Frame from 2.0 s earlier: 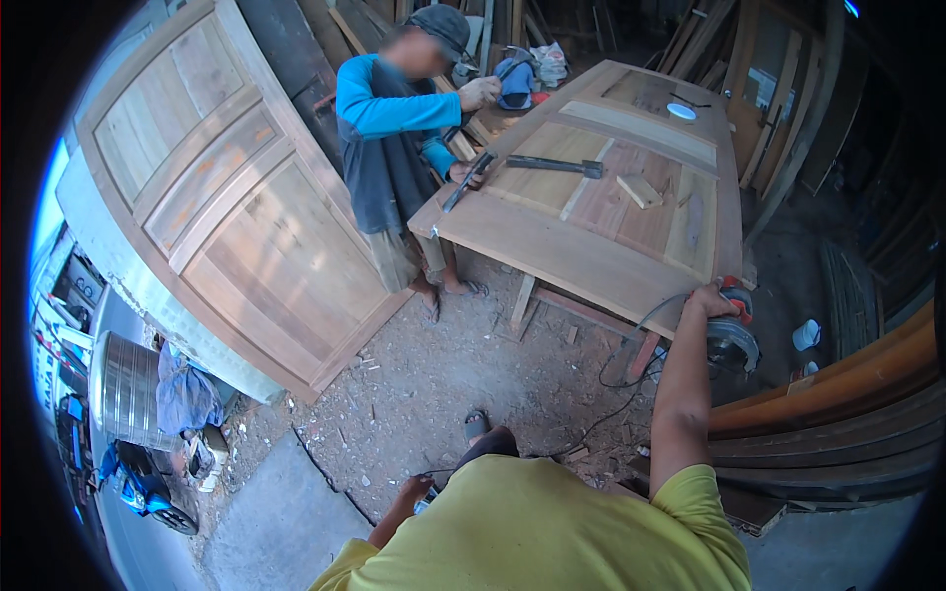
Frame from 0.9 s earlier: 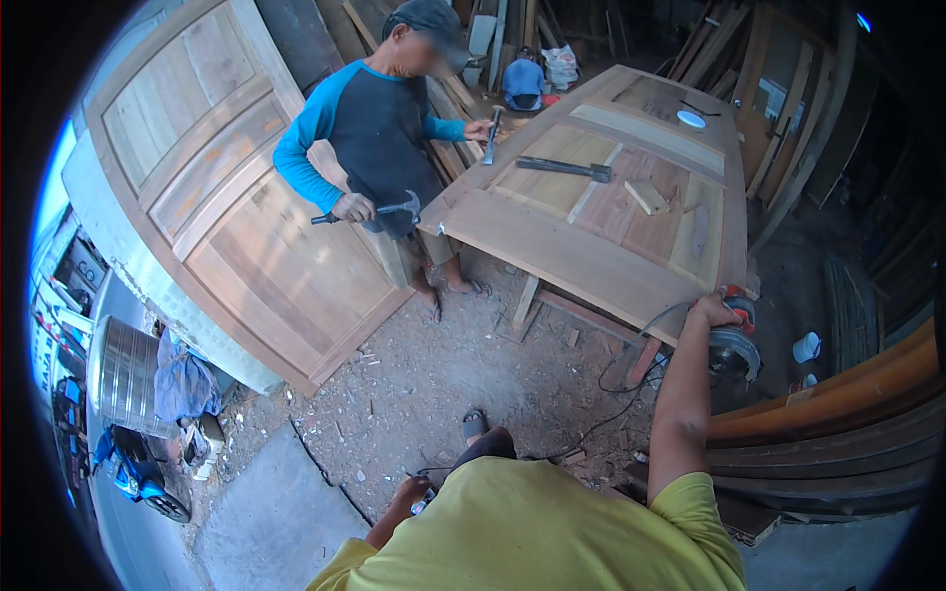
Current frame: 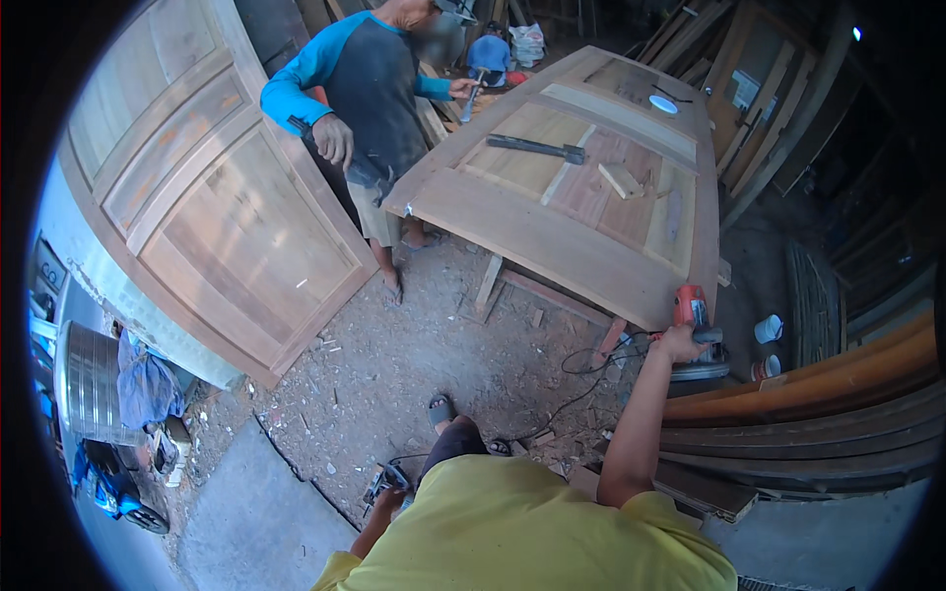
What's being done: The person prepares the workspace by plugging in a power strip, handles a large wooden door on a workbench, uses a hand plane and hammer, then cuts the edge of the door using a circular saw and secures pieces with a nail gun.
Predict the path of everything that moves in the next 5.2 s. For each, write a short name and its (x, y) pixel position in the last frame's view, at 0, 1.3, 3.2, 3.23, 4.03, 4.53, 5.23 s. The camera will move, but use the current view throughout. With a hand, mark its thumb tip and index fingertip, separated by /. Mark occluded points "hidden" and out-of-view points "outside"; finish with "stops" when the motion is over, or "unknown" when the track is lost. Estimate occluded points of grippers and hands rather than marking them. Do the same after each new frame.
red and grey circular saw: (695, 334) (435, 241) (411, 237) (411, 237) (406, 230) (399, 230) (391, 225)
left hand: (410, 490)/(405, 486) (411, 270)/(419, 281) (393, 253)/(378, 255) (393, 253)/(378, 254) (387, 253)/(373, 252) (377, 253)/(367, 257) (364, 247)/(357, 260)
right hand: (686, 320)/(703, 336) (441, 254)/(449, 246) (406, 246)/(401, 230) (405, 248)/(401, 231) (400, 230)/(399, 224) (391, 232)/(390, 223) (381, 229)/(384, 219)

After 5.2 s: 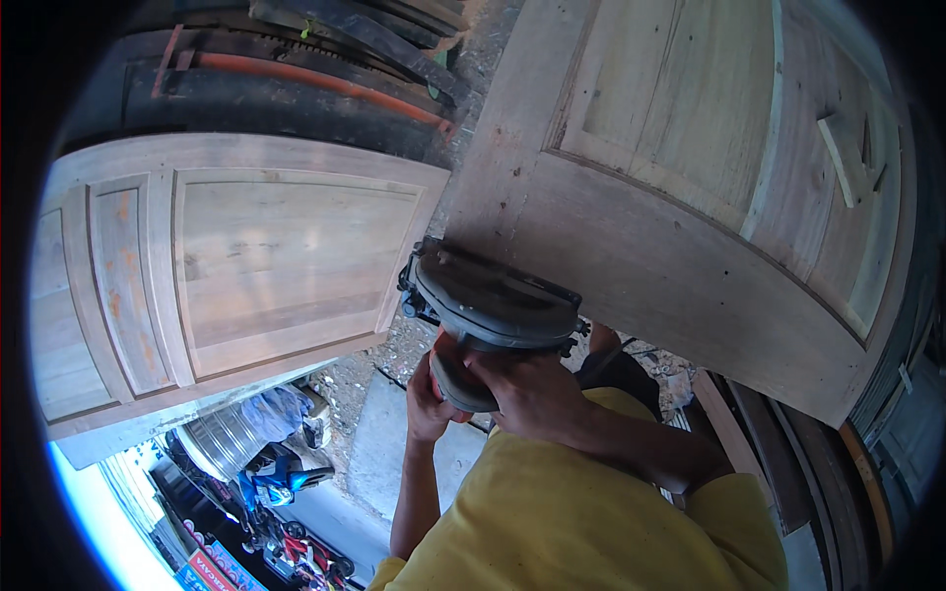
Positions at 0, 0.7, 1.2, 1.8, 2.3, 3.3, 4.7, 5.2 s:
red and grey circular saw: (485, 313) (425, 296) (397, 342) (462, 449) (697, 574) hidden hidden hidden
left hand: (467, 399)/(451, 350) (418, 367)/(408, 337) (393, 397)/(387, 370) (423, 361)/(422, 357) (514, 340)/(515, 335) (636, 337)/(635, 328) (543, 397)/(541, 400) (530, 441)/(532, 446)
right hand: (485, 393)/(482, 372) (424, 370)/(416, 344) (405, 410)/(387, 380) (481, 477)/(479, 449) (675, 582)/(690, 578) unknown

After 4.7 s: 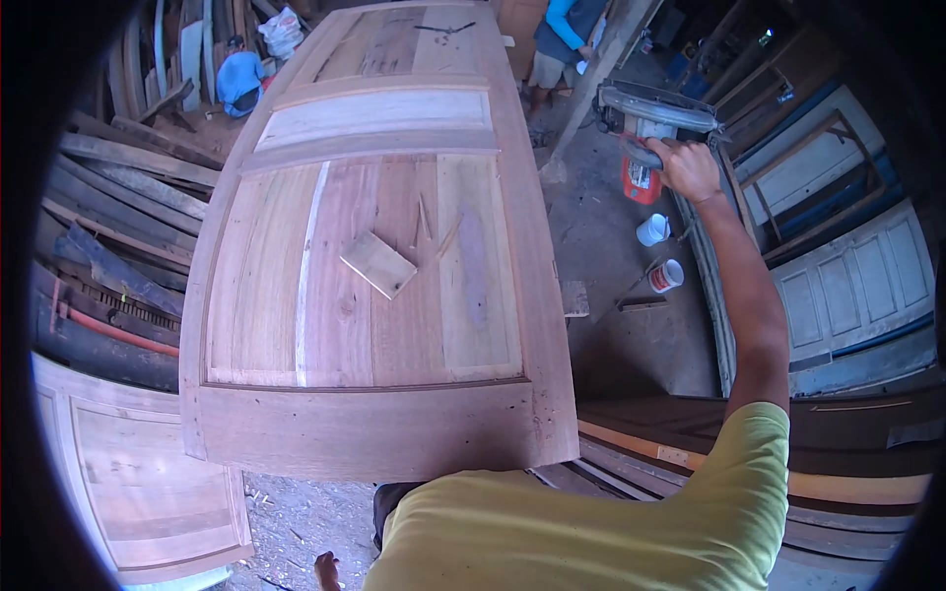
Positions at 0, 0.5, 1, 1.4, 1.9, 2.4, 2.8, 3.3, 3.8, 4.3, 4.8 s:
red and grey circular saw: (650, 133) (391, 126) (168, 267) (123, 271) (121, 236) (167, 144) (232, 62) outside outside outside outside
left hand: (329, 549)/(333, 553) (344, 587)/(351, 590) outside (199, 515)/(203, 515) (165, 429)/(169, 432) (175, 322)/(178, 324) (187, 267)/(190, 270) (207, 188)/(208, 192) (232, 94)/(234, 97) (276, 57)/(275, 61) (331, 23)/(328, 27)
right hand: (661, 165)/(650, 143) (418, 162)/(403, 137) (174, 268)/(175, 243) (124, 279)/(126, 264) (119, 253)/(123, 245) (160, 153)/(167, 140) (227, 63)/(233, 58) outside outside outside outside

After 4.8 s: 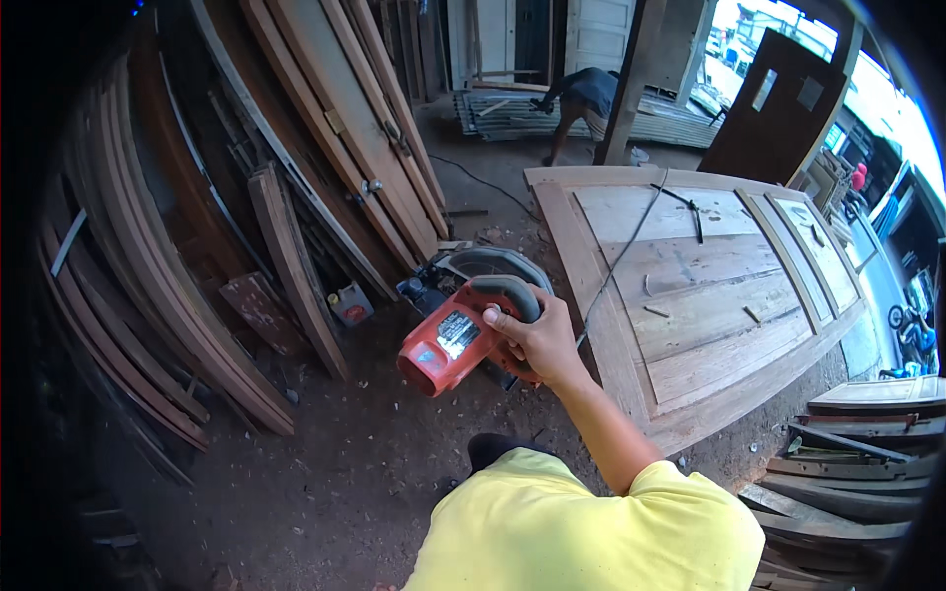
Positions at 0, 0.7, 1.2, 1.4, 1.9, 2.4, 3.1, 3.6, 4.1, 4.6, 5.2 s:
red and grey circular saw: (470, 319) (590, 208) (617, 239) (603, 242) (585, 236) (563, 221) (518, 207) (514, 213) (511, 210) stops
black power cord: (624, 248) (624, 248) (661, 236) (670, 265) (607, 226) (497, 266) (513, 145) stops
left hand: (373, 569)/(379, 572) (424, 270)/(425, 268) (644, 184)/(651, 184) (675, 205)/(680, 209) (599, 124)/(604, 130) (422, 222)/(420, 228) (490, 224)/(496, 216) (478, 220)/(484, 209) (477, 213)/(481, 205) (483, 205)/(485, 198) (480, 206)/(485, 199)
right hand: (487, 315)/(494, 300) (594, 212)/(606, 217) (615, 238)/(627, 248) (595, 237)/(631, 253) (576, 229)/(594, 249) (561, 222)/(574, 233) (502, 203)/(516, 199) (498, 208)/(511, 198) (501, 201)/(510, 195) stops

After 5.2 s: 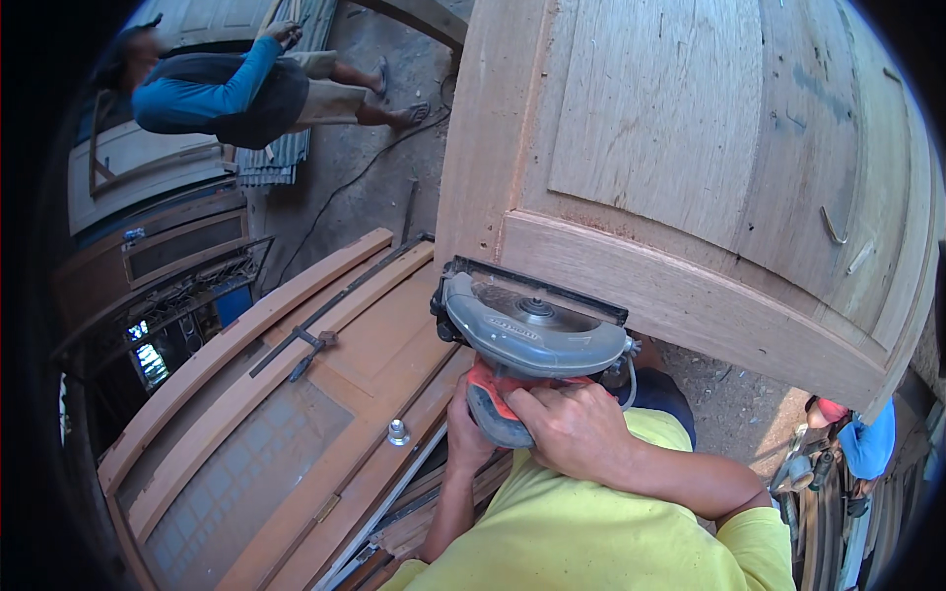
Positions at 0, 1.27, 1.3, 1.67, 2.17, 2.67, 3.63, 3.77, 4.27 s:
red and grey circular saw: (526, 340) (508, 333) (506, 332) (493, 324) (454, 313) (353, 340) (774, 510) (791, 479) (848, 410)
left hand: (516, 401)/(489, 364) (501, 393)/(474, 357) (500, 393)/(473, 357) (491, 389)/(460, 349) (458, 374)/(430, 336) (376, 403)/(345, 357) (680, 219)/(701, 174) (721, 230)/(751, 180) (711, 213)/(746, 155)
right hand: (539, 430)/(524, 400) (519, 414)/(506, 391) (517, 414)/(504, 391) (500, 407)/(487, 383) (450, 394)/(441, 363) (381, 435)/(352, 403) (769, 510)/(781, 512) (792, 477)/(795, 482) (862, 377)/(859, 401)

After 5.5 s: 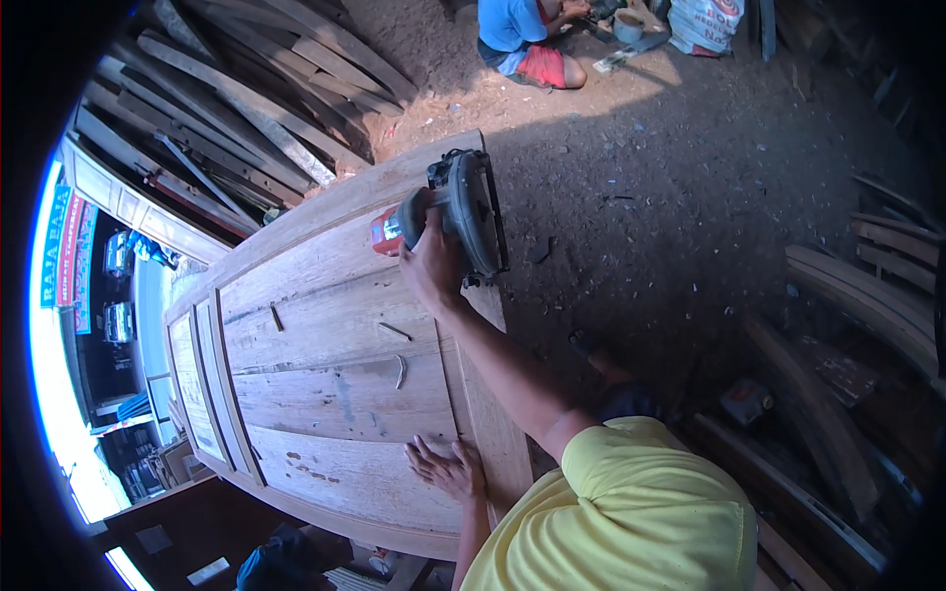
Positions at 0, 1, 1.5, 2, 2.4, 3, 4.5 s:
red and grey circular saw: (446, 219) (444, 204) (441, 193) (439, 179) (436, 168) (487, 148) hidden
left hand: (455, 441)/(415, 440) (455, 443)/(416, 441) (456, 444)/(417, 442) (457, 445)/(419, 443) (458, 444)/(420, 442) (461, 444)/(421, 441) (496, 413)/(452, 417)
right hand: (402, 242)/(423, 212) (402, 224)/(425, 191) (402, 211)/(423, 183) (403, 196)/(423, 168) (407, 181)/(426, 155) (475, 151)/(491, 139) (725, 288)/(723, 275)

